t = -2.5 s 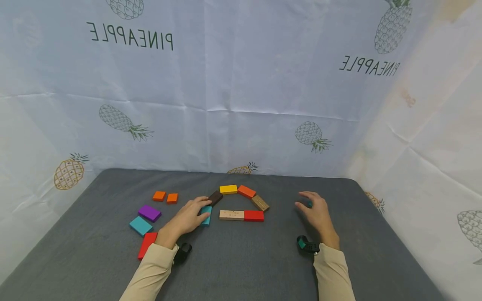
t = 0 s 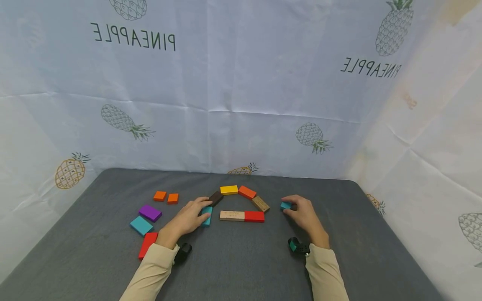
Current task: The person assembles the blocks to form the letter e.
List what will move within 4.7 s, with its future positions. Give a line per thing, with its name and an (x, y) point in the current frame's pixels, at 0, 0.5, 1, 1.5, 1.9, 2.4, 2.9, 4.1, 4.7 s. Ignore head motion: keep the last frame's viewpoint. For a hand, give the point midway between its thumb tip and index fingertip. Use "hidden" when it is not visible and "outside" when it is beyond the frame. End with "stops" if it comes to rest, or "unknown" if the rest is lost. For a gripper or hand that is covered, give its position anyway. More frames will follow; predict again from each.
small teal square block: (286, 206) (278, 204) (268, 205) (254, 207) (245, 208) (229, 208) (218, 210) (214, 212) (215, 214)
right hand: (285, 208) (277, 206) (264, 207) (250, 210) (240, 211) (224, 211) (213, 214) (210, 215) (211, 217)

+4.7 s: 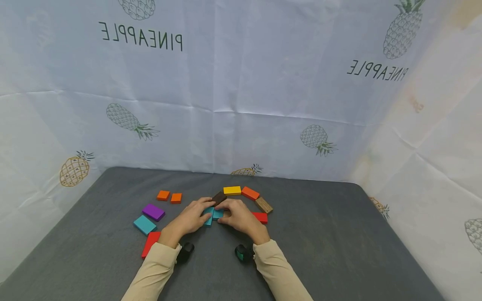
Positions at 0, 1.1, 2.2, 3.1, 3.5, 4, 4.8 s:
left hand: (212, 212) (211, 212) (212, 212) (209, 209) (206, 208) (193, 215) (181, 227)
right hand: (214, 217) (223, 214) (262, 211) (261, 215) stops

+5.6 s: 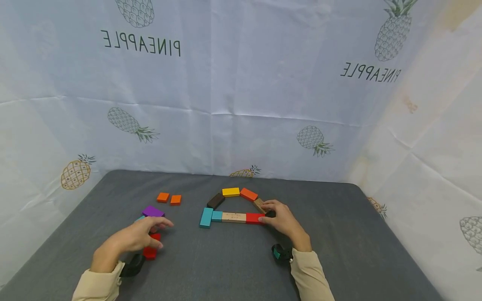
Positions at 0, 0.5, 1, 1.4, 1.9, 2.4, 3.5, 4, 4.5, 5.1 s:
red rectangular block: (152, 247) (158, 247) (167, 244) (169, 243) (181, 242) (184, 242) (196, 241) (198, 241) (201, 241) (205, 238)
left hand: (165, 241) (164, 248) (173, 243) (170, 247) (182, 248) (186, 250) (197, 248) (200, 244) stops

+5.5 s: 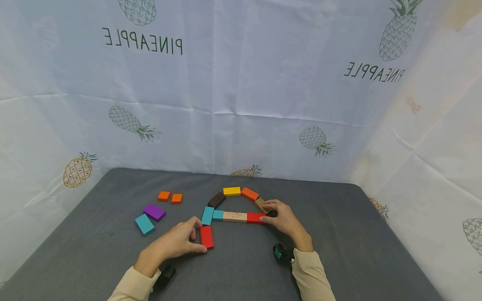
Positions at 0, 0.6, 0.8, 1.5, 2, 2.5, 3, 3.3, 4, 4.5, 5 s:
teal rectangular block: (145, 224) (145, 224) (145, 224) (145, 224) (146, 223) (147, 223) (147, 223) (150, 228) (160, 232) (170, 233) (181, 234)
left hand: (202, 243) (202, 240) (199, 237) (178, 223) (164, 220) (155, 226) (152, 231) (154, 236) (161, 238) (172, 239) (183, 243)

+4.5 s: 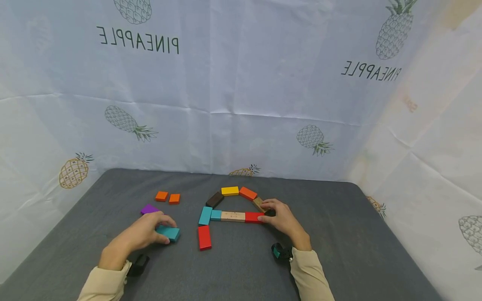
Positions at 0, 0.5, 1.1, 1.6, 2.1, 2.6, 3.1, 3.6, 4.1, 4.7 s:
teal rectangular block: (168, 233) (179, 235) (190, 240) (198, 245) (207, 253) (212, 261) stops
left hand: (170, 239) (181, 244) (192, 249) (200, 256) (208, 264) (214, 273) (211, 272) (210, 268) (211, 266) (207, 256)

